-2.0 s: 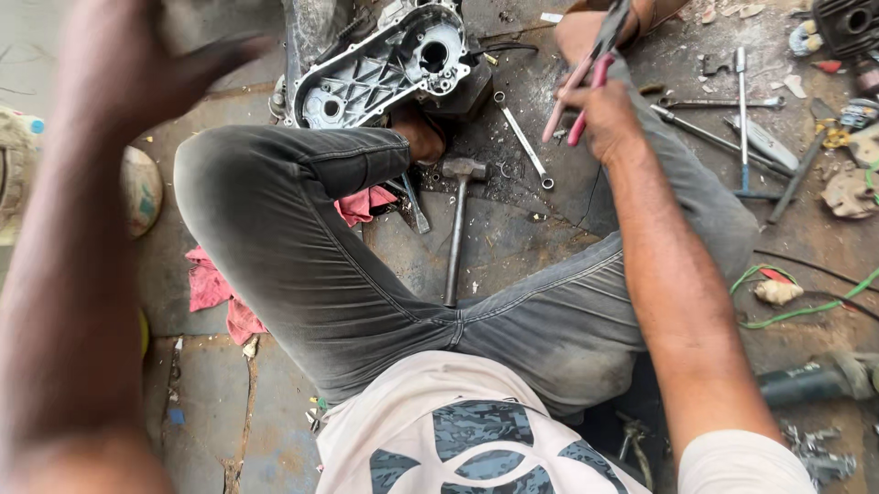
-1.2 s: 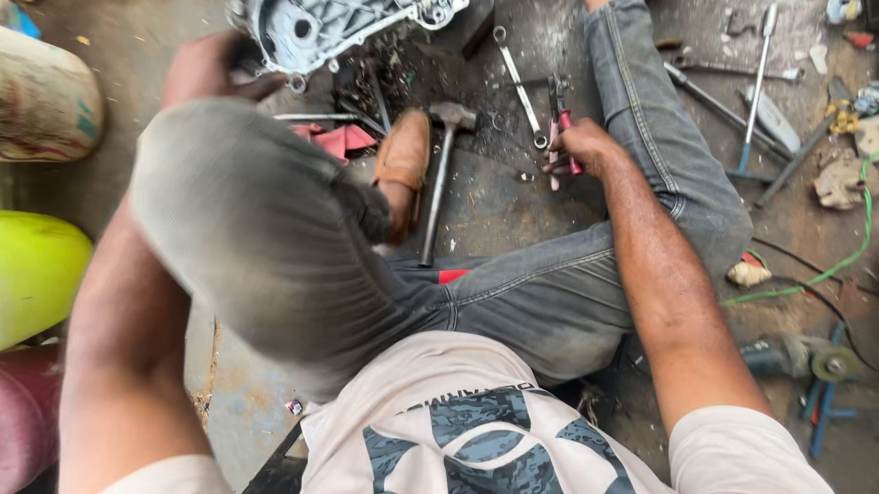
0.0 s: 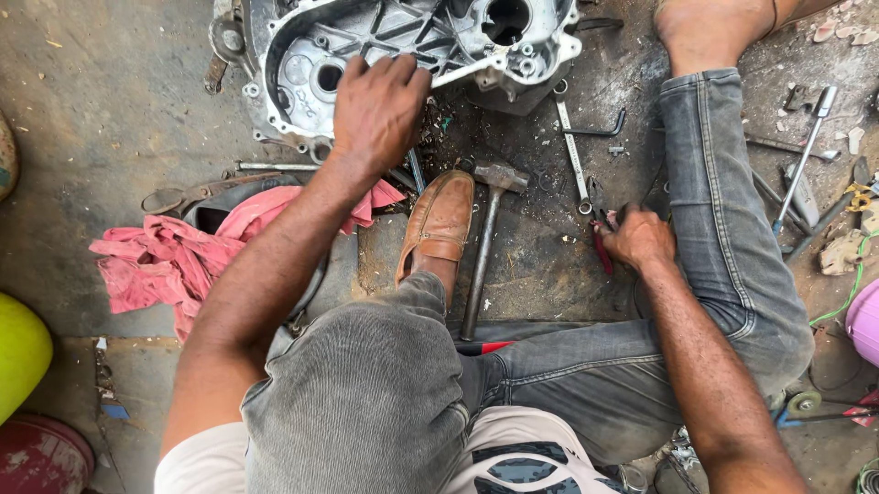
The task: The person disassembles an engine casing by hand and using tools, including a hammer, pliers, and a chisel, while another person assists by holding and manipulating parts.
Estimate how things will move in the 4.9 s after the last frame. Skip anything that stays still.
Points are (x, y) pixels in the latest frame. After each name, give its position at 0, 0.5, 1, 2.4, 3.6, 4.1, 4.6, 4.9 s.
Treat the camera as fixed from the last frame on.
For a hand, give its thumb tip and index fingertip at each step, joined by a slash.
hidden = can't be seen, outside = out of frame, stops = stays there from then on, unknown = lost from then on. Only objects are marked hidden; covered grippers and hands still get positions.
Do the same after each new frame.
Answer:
silver engine casing half: (412, 48) (445, 16) (381, 95) (373, 121) (382, 132) (380, 135) (407, 109) (409, 104)
left hand: (410, 96)/(410, 89) (404, 43)/(395, 19) (371, 148)/(365, 145) (360, 169)/(356, 154) (356, 165)/(353, 156) (356, 167)/(355, 159) (397, 150)/(394, 132) (405, 145)/(398, 128)
right hand: (595, 229)/(624, 218) (590, 218)/(611, 206) (583, 204)/(604, 190) (517, 179)/(527, 167) (476, 111)/(461, 108) (543, 111)/(540, 100) (542, 148)/(547, 139) (536, 171)/(543, 157)

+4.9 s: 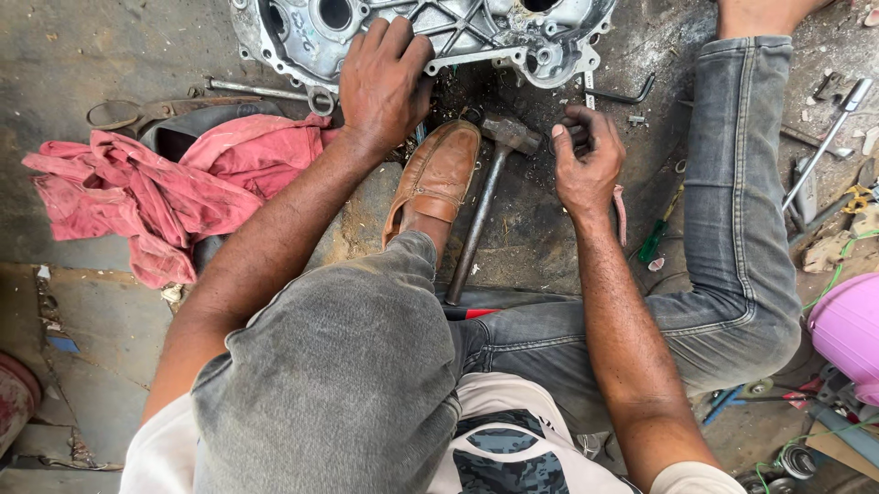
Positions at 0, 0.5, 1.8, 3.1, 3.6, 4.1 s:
silver engine casing half: (439, 27) (434, 23) outside hidden hidden (444, 6)
left hand: (422, 80)/(418, 57) (428, 82)/(419, 61) outside unknown
right hand: (560, 129)/(570, 114) (588, 85)/(573, 84) (528, 128)/(520, 123) (510, 128)/(501, 124) (586, 119)/(585, 116) (531, 18)/(543, 11)

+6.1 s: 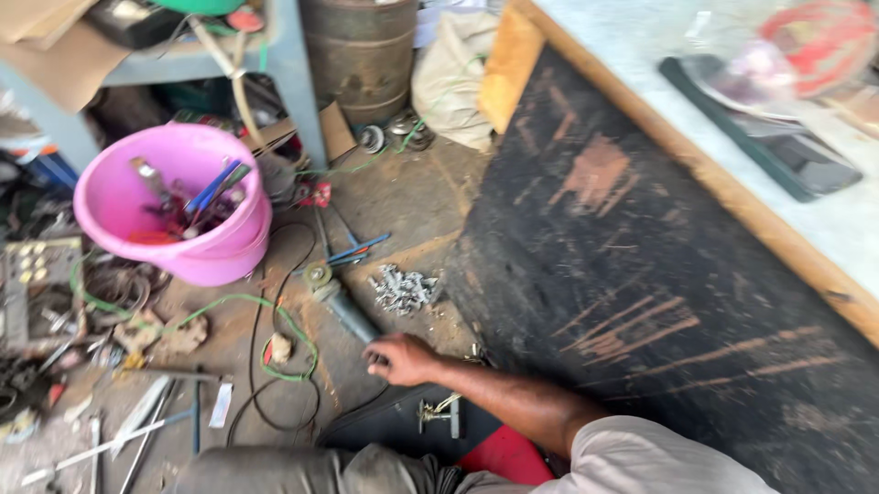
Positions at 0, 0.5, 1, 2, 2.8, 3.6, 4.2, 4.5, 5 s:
right hand: (368, 370)/(367, 357) (332, 426)/(323, 411) outside outside outside outside outside outside outside

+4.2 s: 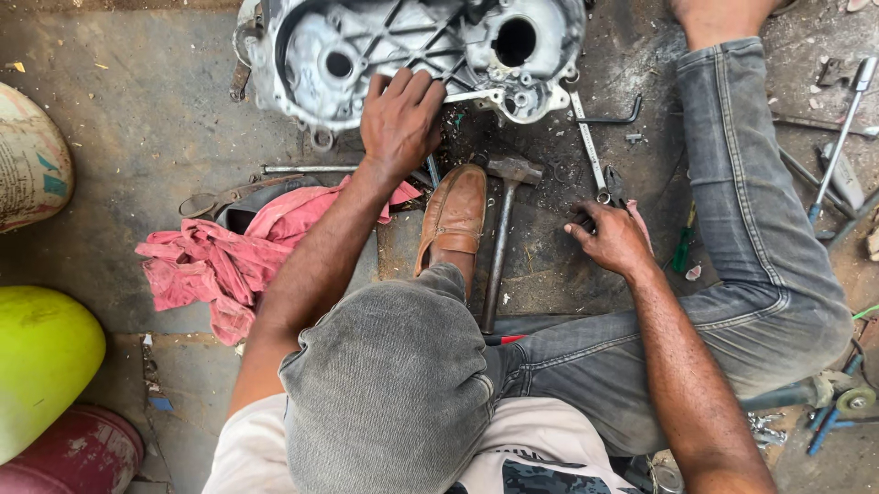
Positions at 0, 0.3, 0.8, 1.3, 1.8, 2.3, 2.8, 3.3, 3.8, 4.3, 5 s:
silver engine casing half: (423, 52) (435, 34) (425, 40) (423, 66) (423, 81) stops
long steel bolt: (319, 169) (319, 169) (319, 169) (319, 169) (319, 169) (338, 170) (342, 169) (358, 167) (419, 210) (605, 249) (664, 209)
left hand: (430, 112)/(432, 101) (432, 80)/(436, 70) (422, 94)/(418, 74) (416, 110)/(410, 94) (385, 126)/(382, 115) (300, 176)/(301, 166) (309, 176)/(305, 163) (317, 184)/(316, 177) (416, 219)/(425, 192) (450, 231)/(452, 204) (529, 257)/(535, 240)
right hand: (565, 229)/(575, 210) (570, 230)/(577, 212) (566, 230)/(575, 211) (569, 231)/(577, 214) (573, 231)/(583, 215) (573, 230)/(583, 210) (574, 230)/(580, 212) (569, 235)/(579, 216) (422, 212)/(418, 179) (586, 256)/(591, 239) (664, 173)/(656, 182)

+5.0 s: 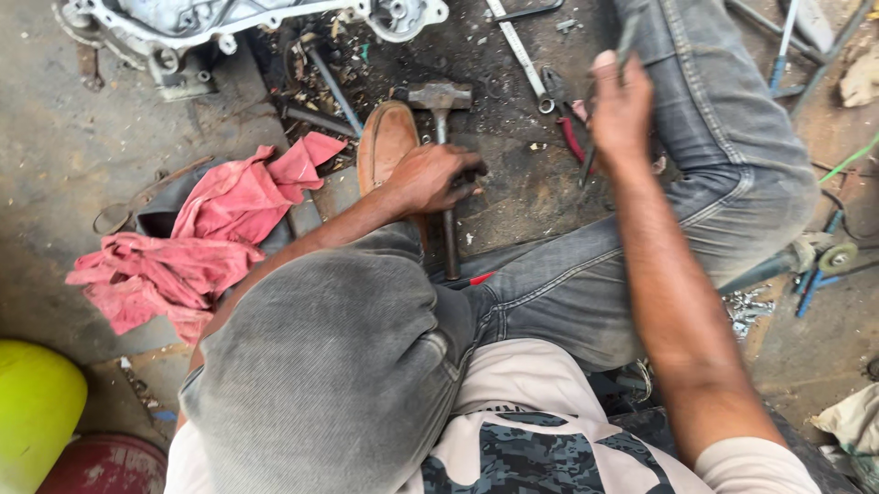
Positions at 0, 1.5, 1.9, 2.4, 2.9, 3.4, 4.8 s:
red-handled pliers: (566, 113) (467, 118) (448, 117) (464, 125) (467, 121) (472, 141) outside
long steel bolt: (608, 99) (543, 120) (594, 69) (500, 73) (480, 76) (498, 107) hidden
left hand: (475, 189)/(478, 168) (470, 182)/(468, 142) (446, 177)/(456, 143) (444, 187)/(455, 175) (451, 179)/(473, 159) (442, 220)/(472, 167) (271, 25)/outside
right hand: (604, 55)/(597, 69) (550, 103)/(530, 104) (587, 76)/(589, 54) (524, 96)/(531, 82) (500, 100)/(517, 82) (477, 152)/(463, 110) (460, 157)/(467, 134)

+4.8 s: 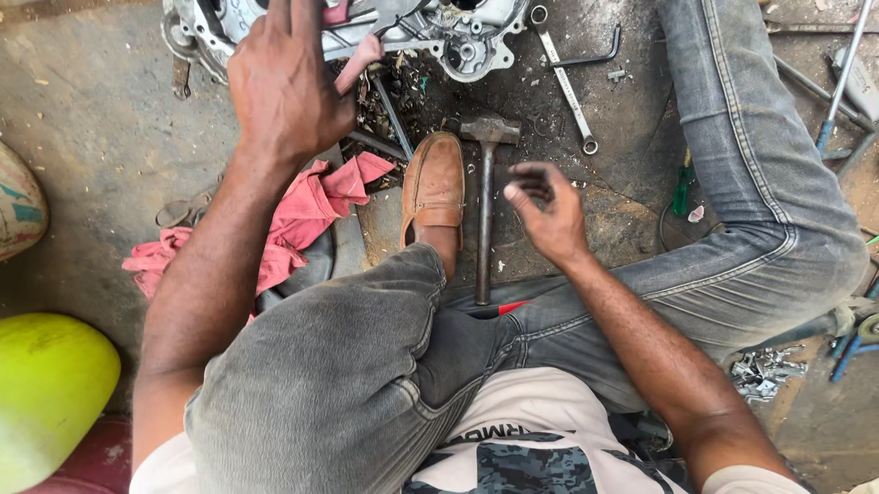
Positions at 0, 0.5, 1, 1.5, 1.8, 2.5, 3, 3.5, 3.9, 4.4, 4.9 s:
red-handled pliers: (368, 25) (377, 29) (384, 28) (406, 26) (413, 21) (429, 7) (397, 5) (330, 217) (347, 227) (332, 249) (323, 205)
metal-handled hammer: (488, 178) (488, 178) (488, 178) (521, 175) (631, 132) (579, 49) outside (612, 147) (555, 145) (537, 134) (537, 134)
long steel bolt: hidden hidden hidden outside outside outside outside (324, 176) (351, 189) (345, 194) (332, 197)
dark steel chisel: (378, 143) (378, 143) (378, 143) (378, 143) (378, 143) (378, 143) (378, 143) (378, 143) (378, 143) (371, 134) (364, 124)
left hand: (357, 59)/(312, 11) (362, 65)/(323, 9) (354, 83)/(328, 15) (371, 89)/(346, 31) (377, 89)/(349, 29) (384, 73)/(357, 11) (358, 74)/(337, 14) (352, 266)/(333, 239) (358, 264)/(354, 253) (335, 283)/(345, 267) (340, 263)/(319, 204)
right hand: (506, 189)/(515, 168) (508, 182)/(517, 163) (488, 201)/(509, 194) (507, 182)/(516, 190) (590, 190)/(607, 182) (582, 128)/(623, 104) (773, 161)/(837, 156) (592, 173)/(600, 175) (543, 175)/(571, 174) (393, 146)/(397, 144) (359, 144)/(372, 122)

